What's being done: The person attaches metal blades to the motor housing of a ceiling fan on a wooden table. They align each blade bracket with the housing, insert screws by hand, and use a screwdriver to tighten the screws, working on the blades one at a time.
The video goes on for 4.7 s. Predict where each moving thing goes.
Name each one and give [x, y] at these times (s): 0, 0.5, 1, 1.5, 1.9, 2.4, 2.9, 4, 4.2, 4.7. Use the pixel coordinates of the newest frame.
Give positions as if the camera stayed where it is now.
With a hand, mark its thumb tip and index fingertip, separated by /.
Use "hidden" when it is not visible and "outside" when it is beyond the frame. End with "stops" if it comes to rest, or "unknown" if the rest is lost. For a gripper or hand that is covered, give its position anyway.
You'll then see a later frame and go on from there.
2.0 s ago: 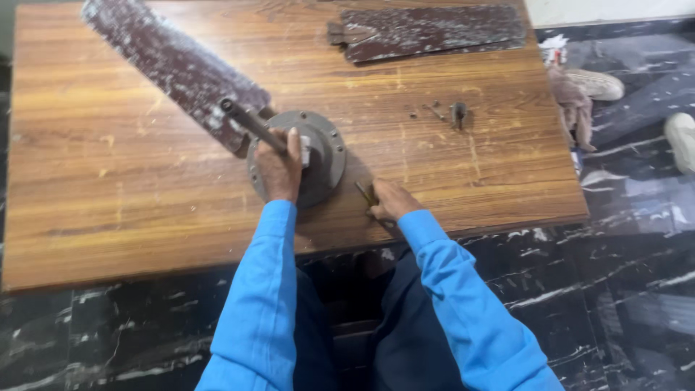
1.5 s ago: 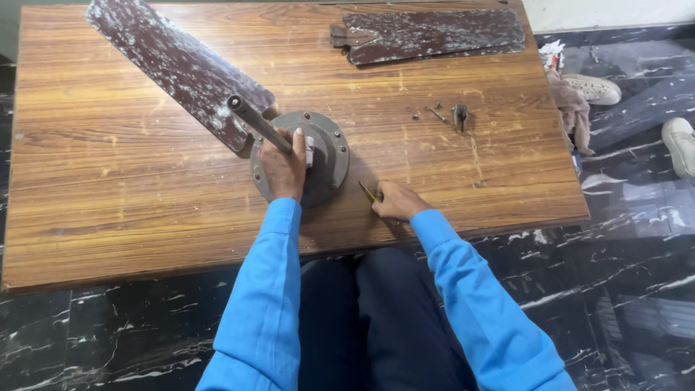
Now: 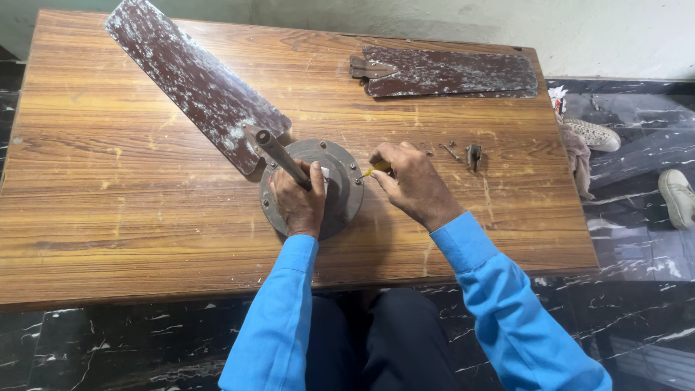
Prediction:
yellow screwdriver: [379, 166] [377, 166] [369, 172] [365, 173] [362, 173] [358, 173] [358, 173] [358, 173] [355, 173] [366, 150]
right hand: [371, 175]/[374, 164] [367, 171]/[375, 163] [359, 169]/[372, 163] [356, 164]/[350, 155] [347, 168]/[346, 150] [357, 164]/[346, 150] [359, 162]/[345, 148] [354, 163]/[349, 149] [359, 165]/[345, 154] [379, 147]/[367, 138]

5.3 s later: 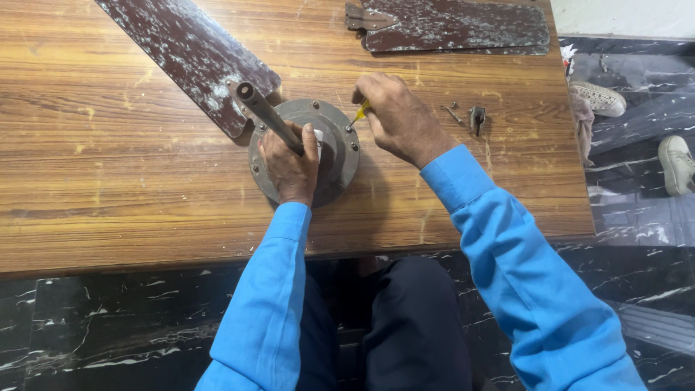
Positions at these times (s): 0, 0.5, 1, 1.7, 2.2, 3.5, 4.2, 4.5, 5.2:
yellow screwdriver: [363, 111] [357, 114] [351, 116] [353, 115] [349, 117] [342, 120] [342, 111] [341, 117] hidden
right hand: [372, 110]/[362, 101] [367, 110]/[359, 105] [352, 100]/[354, 94] [351, 105]/[361, 99] [353, 102]/[356, 98] [345, 114]/[334, 110] [344, 104]/[336, 88] [340, 104]/[329, 91] [336, 108]/[336, 92]

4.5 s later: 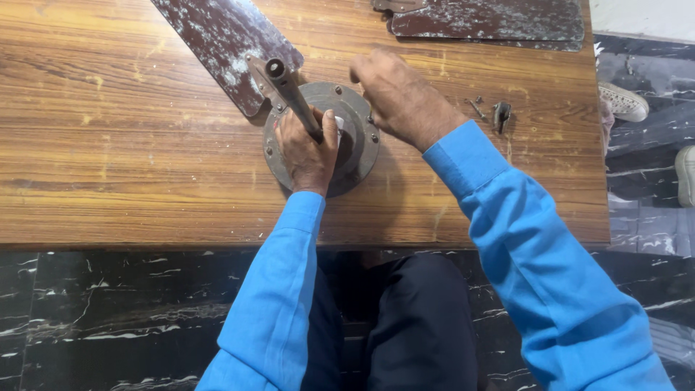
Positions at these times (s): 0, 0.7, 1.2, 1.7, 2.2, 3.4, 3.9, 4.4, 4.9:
yellow screwdriver: [372, 106] hidden hidden [416, 95] [444, 154] [428, 155] stops
right hand: [370, 92]/[360, 77] [366, 96]/[368, 79] [369, 98]/[370, 82] [424, 99]/[423, 90] [442, 159]/[451, 151] [369, 118]/[370, 111] stops

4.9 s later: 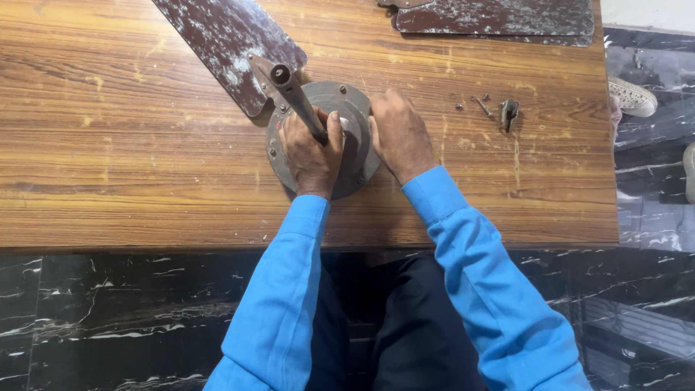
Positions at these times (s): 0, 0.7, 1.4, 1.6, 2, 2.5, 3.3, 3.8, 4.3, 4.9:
small metal screw: [372, 117] [370, 117] [369, 115] [364, 116] [362, 116] [364, 116] [368, 115] [444, 137] stops
right hand: [372, 119]/[372, 109] [375, 120]/[371, 113] [362, 119]/[367, 107] [362, 118]/[364, 109] [366, 119]/[361, 106] [375, 123]/[365, 114] [378, 116]/[364, 98] [442, 138]/[450, 117] [465, 147]/[472, 135] [466, 140]/[477, 133]

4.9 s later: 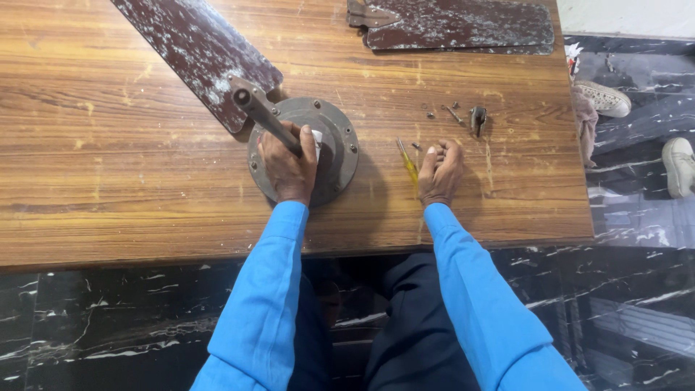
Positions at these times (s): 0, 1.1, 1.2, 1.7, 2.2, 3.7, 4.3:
right hand: [431, 146]/[442, 138] [430, 141]/[433, 135] [412, 142]/[414, 132] [341, 150]/[346, 137] stops

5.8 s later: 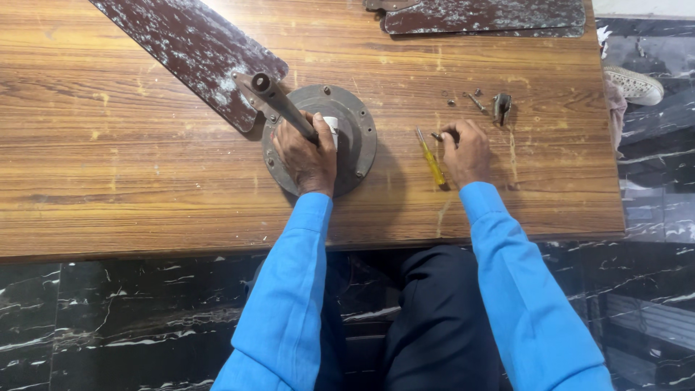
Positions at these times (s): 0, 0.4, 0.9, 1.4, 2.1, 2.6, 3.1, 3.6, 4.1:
loose brown speckled fan blade: [481, 14] [481, 14] [481, 14] [481, 14] [481, 14] [481, 14] [481, 14] outside [493, 25]
gray fan motor with rod and one blade: [319, 141] [320, 141] [321, 141] [321, 141] [321, 140] [324, 134] [324, 126] [324, 124] [317, 132]
right hand: [444, 134]/[447, 132] [444, 138]/[448, 130] [449, 149]/[454, 130] [442, 153]/[454, 131] [454, 130]/[459, 120] [443, 34]/[436, 43] [440, 10]/[435, 19] outside/[430, 8] [457, 43]/[462, 47]

